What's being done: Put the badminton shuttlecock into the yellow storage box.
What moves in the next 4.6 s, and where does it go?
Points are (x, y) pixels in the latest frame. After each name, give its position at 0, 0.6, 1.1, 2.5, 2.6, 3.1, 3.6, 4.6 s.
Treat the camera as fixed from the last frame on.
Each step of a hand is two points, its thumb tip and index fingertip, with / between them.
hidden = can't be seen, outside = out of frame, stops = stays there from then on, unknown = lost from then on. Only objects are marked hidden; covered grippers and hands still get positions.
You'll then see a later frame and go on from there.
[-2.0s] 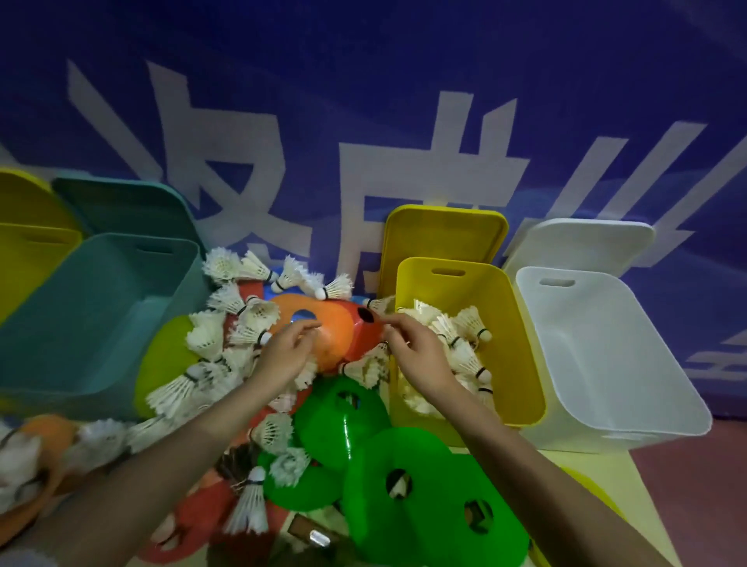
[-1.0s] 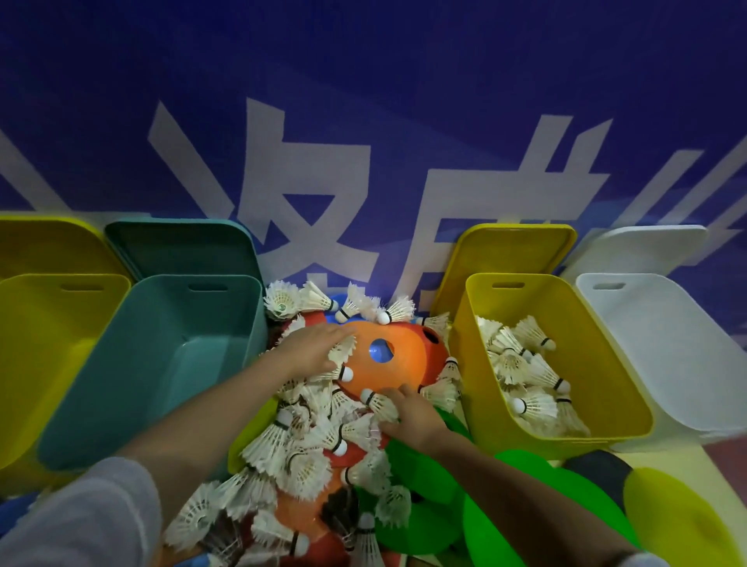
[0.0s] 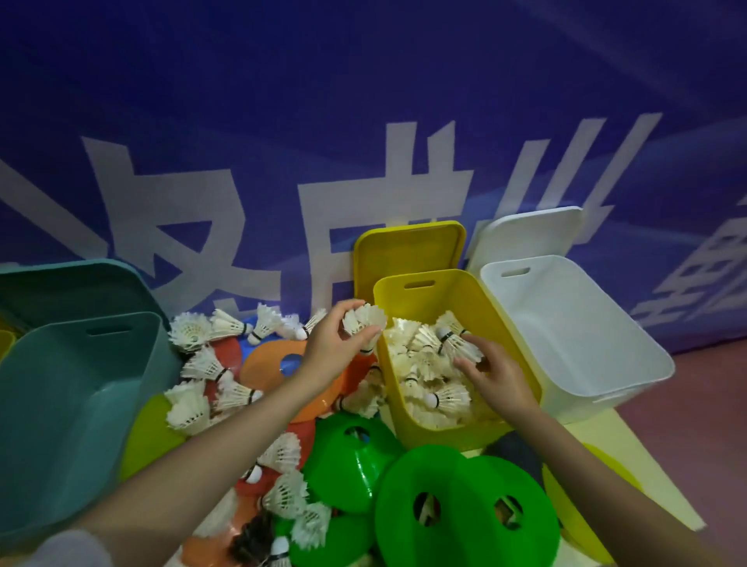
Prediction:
white feather shuttlecock: (364, 321) (433, 343) (437, 378) stops
white feather shuttlecock: (459, 346) (479, 355) (480, 357) hidden hidden hidden hidden hidden
white feather shuttlecock: hidden hidden hidden hidden hidden hidden (213, 493) (245, 438)
white feather shuttlecock: (285, 493) (285, 493) (285, 493) (285, 493) (285, 493) (285, 493) (281, 496) (323, 424)
left hand: (376, 325)/(365, 303) (451, 348)/(431, 327) (426, 371)/(432, 357) (381, 320)/(373, 299) (381, 316)/(374, 303) (283, 400)/(289, 387) (223, 503)/(218, 459) (265, 438)/(263, 406)
right hand: (455, 360)/(461, 337) (480, 366)/(487, 344) (481, 367)/(485, 344) (437, 324)/(449, 304) (441, 327)/(444, 313) (351, 411)/(339, 398) (271, 525)/(274, 456) (317, 437)/(319, 401)

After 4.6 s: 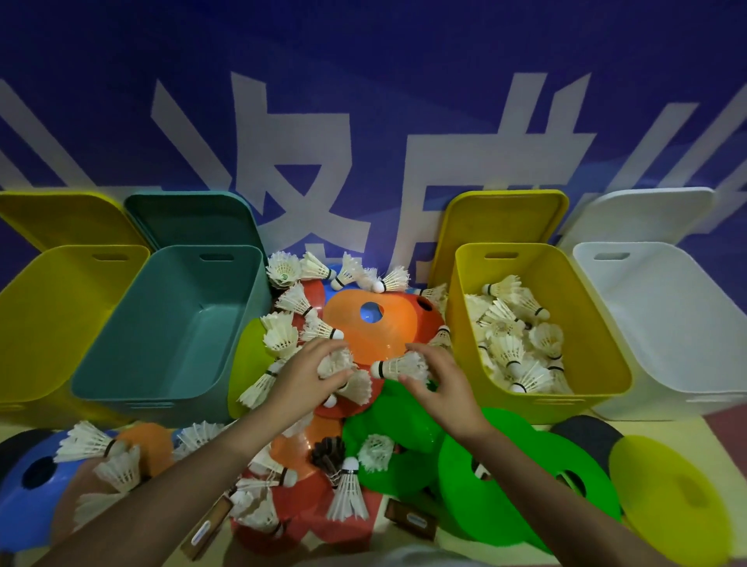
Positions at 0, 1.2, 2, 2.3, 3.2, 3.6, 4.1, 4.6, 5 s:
white feather shuttlecock: (335, 365) (498, 349) hidden hidden hidden hidden hidden hidden hidden
white feather shuttlecock: (403, 367) (588, 339) hidden hidden hidden hidden hidden hidden hidden
white feather shuttlecock: (320, 329) (320, 329) (320, 329) (320, 329) (320, 329) (317, 324) (328, 321) (408, 315) (539, 317)
white feather shuttlecock: (280, 337) (280, 337) (280, 337) (280, 337) (280, 337) (281, 324) (281, 326) (341, 315) (467, 306)
left hand: (352, 368)/(351, 341) (513, 355)/(512, 345) (463, 302)/(456, 284) (463, 302)/(456, 283) (298, 347)/(299, 321) (299, 344)/(291, 310) (300, 342)/(299, 318) (350, 309)/(348, 293) (477, 299)/(472, 281)
right hand: (400, 375)/(404, 345) (566, 343)/(575, 322) (529, 352)/(540, 353) (539, 352)/(539, 340) (371, 343)/(367, 327) (323, 333)/(322, 309) (321, 326)/(329, 299) (397, 318)/(403, 299) (529, 316)/(540, 299)

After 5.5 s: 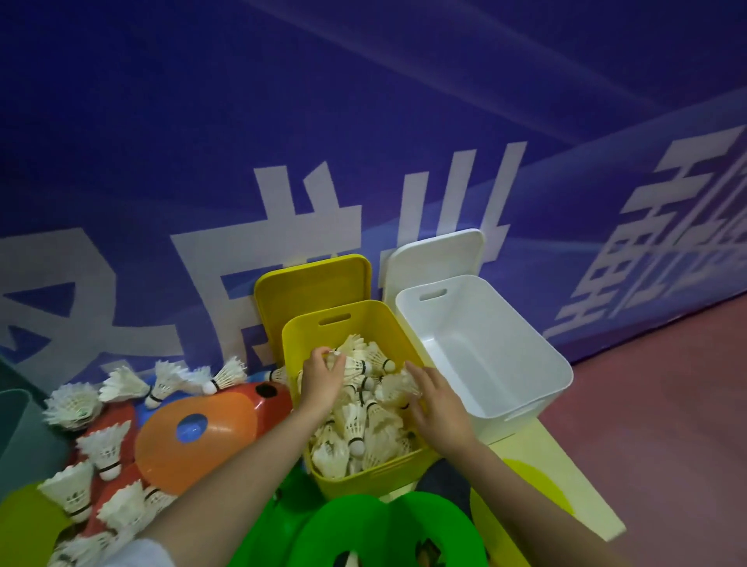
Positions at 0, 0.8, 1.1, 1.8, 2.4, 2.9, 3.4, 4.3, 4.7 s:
white feather shuttlecock: (397, 388) (384, 366) (333, 348) hidden hidden hidden hidden hidden hidden
white feather shuttlecock: (105, 449) (105, 449) (105, 449) (105, 449) (111, 444) (135, 430) (128, 414) (329, 380) (325, 390)
white feather shuttlecock: (226, 375) (226, 375) (226, 375) (226, 375) (228, 376) (236, 378) (244, 367) (393, 387) (392, 382)
left hand: (343, 352)/(330, 350) (296, 348)/(286, 328) (285, 368)/(278, 351) (264, 379)/(261, 363) (96, 440)/(74, 421) (128, 430)/(108, 413) (119, 417)/(101, 392) (341, 385)/(318, 360) (340, 405)/(318, 389)
right hand: (407, 394)/(406, 364) (378, 367)/(385, 346) (333, 351)/(339, 331) (315, 346)/(312, 326) (223, 383)/(218, 371) (218, 380)/(216, 371) (222, 372)/(227, 360) (389, 393)/(391, 369) (395, 390)/(392, 370)

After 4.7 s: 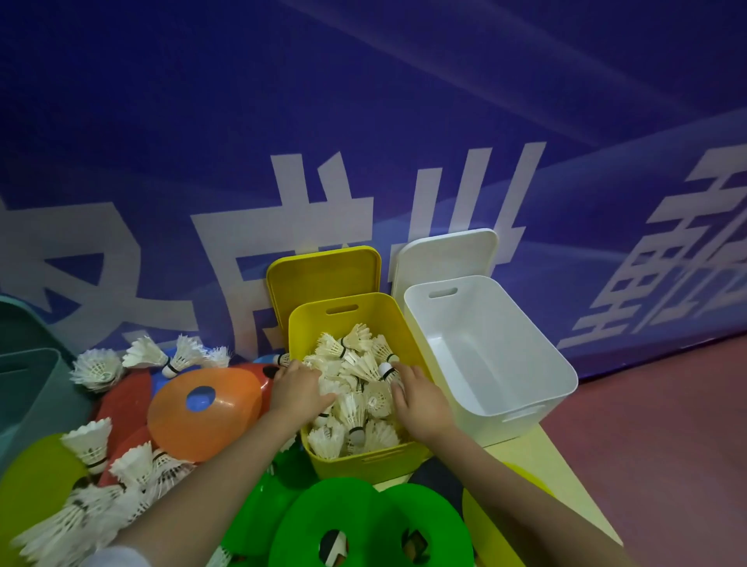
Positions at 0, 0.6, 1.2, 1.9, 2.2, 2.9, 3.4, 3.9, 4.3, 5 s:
white feather shuttlecock: hidden hidden hidden (138, 507) (148, 514) (146, 486) (274, 380) (338, 405) (333, 415) (333, 415)
white feather shuttlecock: hidden hidden hidden (188, 492) (191, 498) (243, 448) (361, 363) (393, 351) (373, 347) hidden
left hand: (339, 391)/(320, 374) (318, 383)/(326, 372) (298, 395)/(309, 382) (125, 519)/(145, 473) (130, 522)/(158, 486) (140, 491)/(167, 457) (279, 383)/(286, 354) (342, 406)/(340, 397) (311, 367)/(314, 347) (297, 364)/(289, 343)
right hand: (392, 380)/(392, 361) (353, 436)/(348, 417) (363, 397)/(363, 380) (173, 500)/(174, 465) (164, 527)/(175, 482) (221, 471)/(230, 439) (350, 373)/(361, 355) (391, 358)/(397, 339) (374, 349)/(378, 333) (370, 358)/(370, 346)

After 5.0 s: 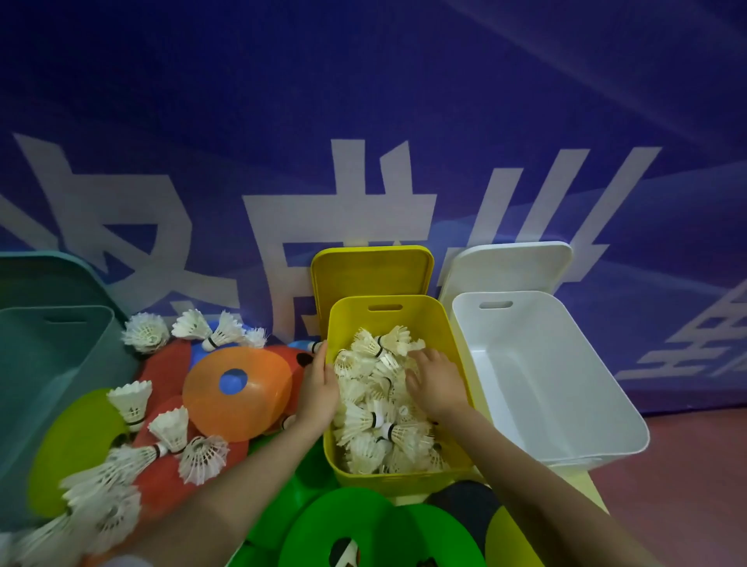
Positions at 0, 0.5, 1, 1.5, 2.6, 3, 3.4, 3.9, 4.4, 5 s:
white feather shuttlecock: (170, 429) (173, 425) (176, 421) (168, 412) (313, 377) (378, 364) (381, 355) (377, 355) hidden hidden
white feather shuttlecock: (203, 458) (203, 458) (192, 461) (201, 456) (404, 374) (442, 386) (441, 393) (440, 394) (406, 348) (399, 349)
left hand: (331, 362)/(325, 338) (203, 393)/(211, 377) (180, 427)/(185, 395) (169, 418)/(178, 392) (317, 371)/(325, 350) (380, 356)/(383, 340) (376, 333)/(374, 326) (376, 351)/(373, 332) (327, 346)/(325, 326) (324, 345)/(322, 326)
right hand: (407, 368)/(409, 354) (264, 374)/(264, 362) (159, 474)/(191, 444) (168, 467)/(195, 437) (389, 376)/(398, 357) (437, 390)/(450, 366) (436, 394)/(453, 364) (434, 396)/(450, 363) (405, 344)/(416, 330) (393, 358)/(409, 328)

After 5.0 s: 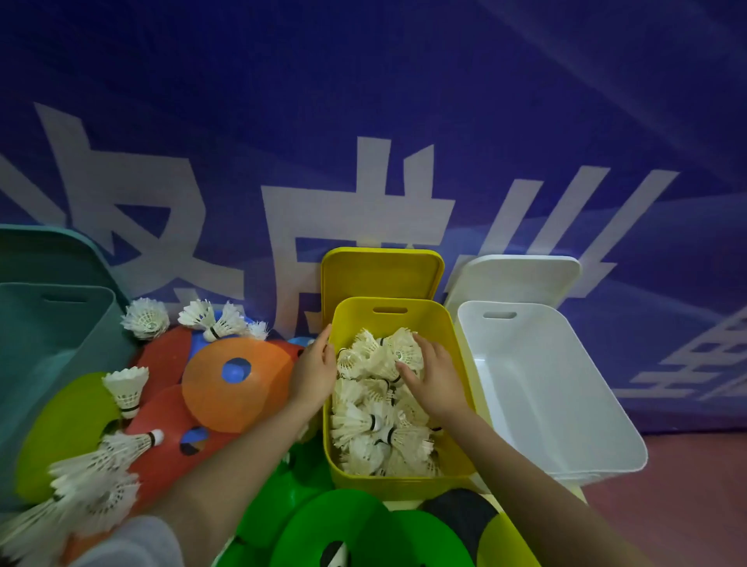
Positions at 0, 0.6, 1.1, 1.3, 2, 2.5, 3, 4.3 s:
white feather shuttlecock: (135, 445) (135, 445) (160, 440) (173, 444) (155, 412) (172, 411) (232, 350) (368, 347)
white feather shuttlecock: (206, 546) (206, 546) (206, 546) (206, 546) (189, 532) (213, 474) (299, 398) (421, 398)
left hand: (330, 343)/(328, 323) (163, 413)/(173, 387) (152, 445)/(150, 413) (157, 445)/(158, 424) (122, 430)/(127, 400) (149, 429)/(156, 400) (213, 359)/(219, 329) (362, 355)/(368, 346)
right hand: (399, 361)/(416, 332) (250, 389)/(249, 369) (192, 468)/(195, 464) (204, 501)/(203, 484) (178, 559)/(187, 481) (195, 487)/(232, 429) (289, 409)/(313, 369) (421, 406)/(430, 380)

